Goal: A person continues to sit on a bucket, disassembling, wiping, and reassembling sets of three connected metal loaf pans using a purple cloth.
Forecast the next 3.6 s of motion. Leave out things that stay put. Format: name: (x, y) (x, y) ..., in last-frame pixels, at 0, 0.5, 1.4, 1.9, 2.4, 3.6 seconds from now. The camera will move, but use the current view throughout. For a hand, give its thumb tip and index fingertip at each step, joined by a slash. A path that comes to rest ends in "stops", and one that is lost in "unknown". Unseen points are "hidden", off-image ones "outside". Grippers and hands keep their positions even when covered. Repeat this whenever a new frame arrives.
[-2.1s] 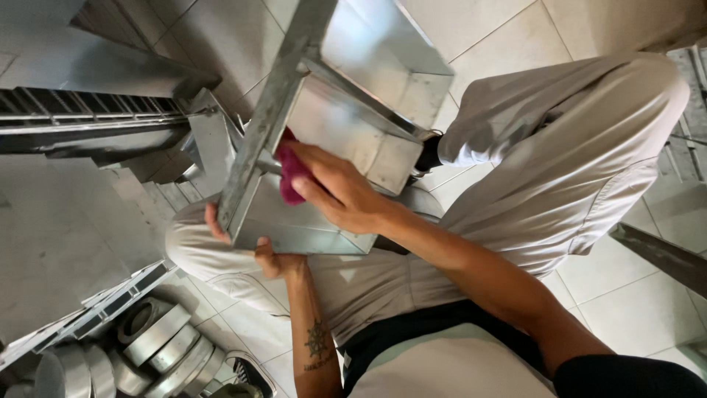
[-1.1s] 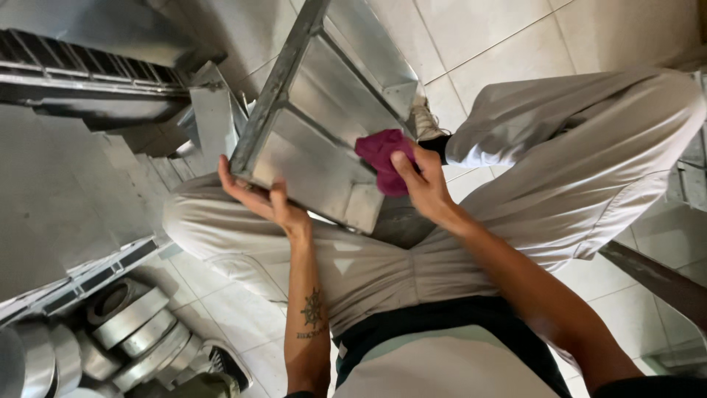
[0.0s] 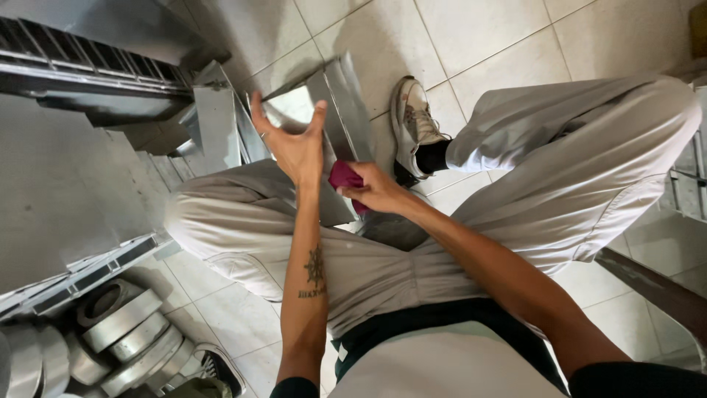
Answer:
set of three connected metal loaf pans: (326, 127) (353, 119) (341, 122) (346, 113) (347, 121) (346, 121)
purple cloth: (347, 182) (368, 159) (345, 70) (356, 155) (357, 192) (358, 114)
left hand: (326, 112)/(257, 101) (344, 80)/(308, 57) (322, 83)/(291, 65) (324, 83)/(292, 67) (312, 85)/(282, 68) (330, 83)/(297, 63)
right hand: (341, 197)/(337, 193) (357, 163)/(363, 165) (349, 101)/(331, 78) (348, 185)/(355, 196) (362, 200)/(367, 206) (356, 97)/(356, 104)

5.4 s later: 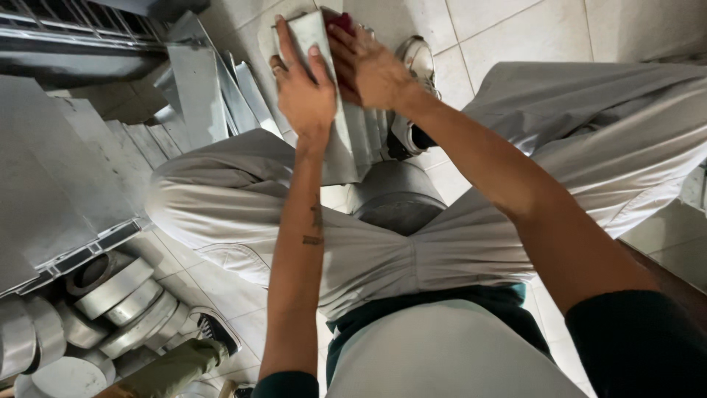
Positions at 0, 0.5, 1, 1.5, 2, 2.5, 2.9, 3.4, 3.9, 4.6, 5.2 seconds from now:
set of three connected metal loaf pans: (342, 99) (352, 98) (350, 90) (331, 101) (412, 69) (390, 107) (406, 107) (366, 85) (368, 101) (370, 97) (368, 89)
purple cloth: (341, 27) (360, 49) (383, 135) (361, 94) outside (399, 76) (420, 69) (373, 70) (362, 75) (361, 65) (362, 53)
left hand: (310, 51)/(276, 24) (334, 49)/(297, 22) (326, 45)/(288, 20) (316, 78)/(316, 42) (359, 68)/(356, 80) (360, 117)/(370, 116) (387, 123)/(395, 116) (355, 114)/(358, 103) (358, 100)/(360, 78) (350, 104)/(353, 81) (347, 104)/(347, 87)
right hand: (346, 58)/(317, 51) (358, 121)/(355, 108) (386, 133)/(379, 144) (361, 137)/(357, 122) (480, 10)/outside (389, 148)/(388, 112) (398, 133)/(397, 86) (374, 129)/(363, 92) (362, 112)/(355, 69) (365, 116)/(345, 67) (363, 119)/(351, 66)

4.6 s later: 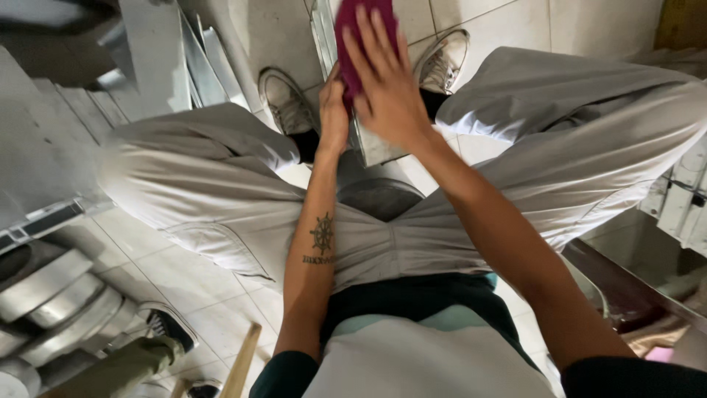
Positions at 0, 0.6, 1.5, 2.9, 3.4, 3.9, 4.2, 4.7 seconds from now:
set of three connected metal loaf pans: (362, 80) (360, 71) (360, 70) (342, 96) (354, 82) (368, 34) (360, 33) (368, 47)
purple cloth: (362, 42) (367, 28) (372, 49) (365, 48) (389, 31) (392, 85) (403, 89) (373, 19)
left hand: (342, 84)/(344, 61) (339, 84)/(336, 67) (340, 89)/(345, 69) (313, 100)/(312, 84) (323, 115)/(331, 106) (340, 84)/(333, 80) (337, 94)/(336, 88) (345, 109)/(349, 113)
right hand: (361, 97)/(347, 41) (360, 100)/(355, 41) (369, 109)/(354, 58) (367, 29)/(343, 48) (377, 21)/(356, 39) (380, 49)/(374, 83) (421, 65)/(408, 92) (360, 70)/(365, 23)

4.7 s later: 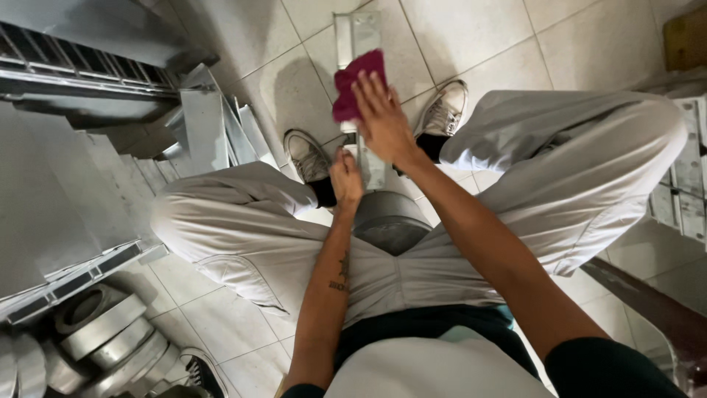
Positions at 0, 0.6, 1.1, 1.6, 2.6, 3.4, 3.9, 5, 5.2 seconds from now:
set of three connected metal loaf pans: (361, 105) (365, 104) (384, 103) (368, 75) (361, 96) (358, 104) (336, 111) (352, 126) (340, 115)
purple cloth: (356, 84) (397, 111) (421, 80) (409, 111) (355, 34) (365, 99) (366, 118) (382, 102) (374, 152)
left hand: (346, 156)/(351, 159) (339, 128)/(336, 122) (365, 140)/(364, 136) (350, 152)/(350, 141) (344, 125)/(347, 114) (341, 128)/(348, 116) (319, 137)/(322, 132) (331, 155)/(338, 151) (323, 147)/(326, 141)
right hand: (350, 123)/(349, 88) (402, 102)/(394, 116) (428, 69)/(416, 74) (413, 89)/(406, 100) (349, 74)/(341, 34) (370, 120)/(377, 76) (373, 93)/(361, 89) (378, 74)/(360, 88) (374, 129)/(368, 129)

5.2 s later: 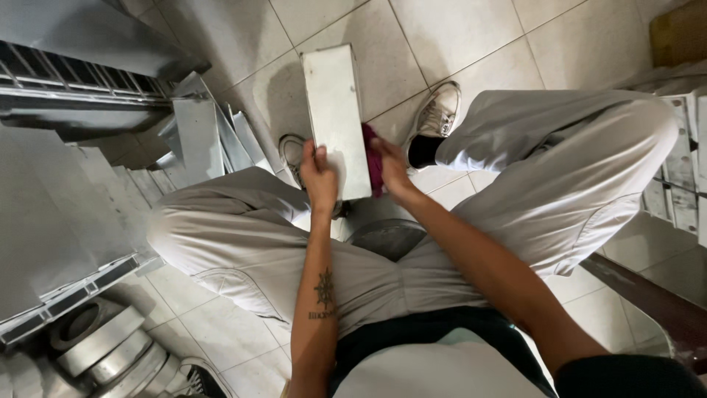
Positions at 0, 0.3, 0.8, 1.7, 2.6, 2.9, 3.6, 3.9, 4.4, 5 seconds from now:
set of three connected metal loaf pans: (337, 122) (346, 118) (351, 111) (377, 134) (355, 121) (357, 120) (388, 105) (388, 109) (390, 104) (362, 82)
purple cloth: (372, 158) (354, 129) (353, 119) (394, 78) (355, 139) (360, 125) (406, 115) (428, 153) (454, 154) (435, 125)
left hand: (321, 153)/(324, 148) (330, 149)/(335, 143) (330, 146)/(337, 138) (358, 168)/(359, 173) (326, 152)/(342, 151) (330, 150)/(345, 161) (379, 118)/(380, 141) (371, 134)/(380, 153) (314, 149)/(319, 152) (337, 178)/(305, 147)
right hand: (372, 135)/(365, 135) (351, 148)/(340, 127) (364, 132)/(343, 126) (407, 57)/(396, 69) (358, 149)/(346, 133) (359, 121)/(348, 115) (393, 109)/(376, 100) (381, 123)/(400, 137) (422, 145)/(440, 165) (417, 129)/(431, 167)

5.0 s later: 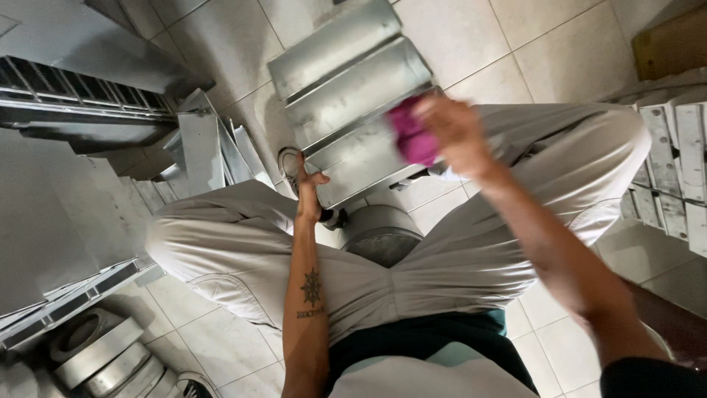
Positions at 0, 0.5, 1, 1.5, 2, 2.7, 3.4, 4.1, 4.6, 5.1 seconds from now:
set of three connected metal loaf pans: (353, 97) (347, 97) (352, 97) (338, 94) (329, 97) (333, 100) (319, 98) (349, 104) (344, 104) (331, 99)
purple cloth: (412, 130) (341, 198) (360, 188) (375, 141) (366, 131) (362, 137) (375, 112) (349, 201) (345, 205) (342, 215)
left hand: (331, 187)/(301, 159) (325, 188)/(284, 144) (331, 187)/(289, 142) (328, 184)/(282, 148) (325, 185)/(277, 154) (327, 187)/(281, 155) (326, 190)/(274, 162) (328, 171)/(288, 148) (327, 173)/(285, 149) (316, 167)/(273, 148)
right hand: (395, 134)/(411, 169) (342, 207)/(360, 214) (359, 191)/(359, 185) (392, 142)/(387, 143) (383, 116)/(380, 130) (374, 127)/(371, 131) (397, 93)/(382, 98) (357, 202)/(362, 209) (353, 209)/(370, 219) (344, 230)/(333, 206)

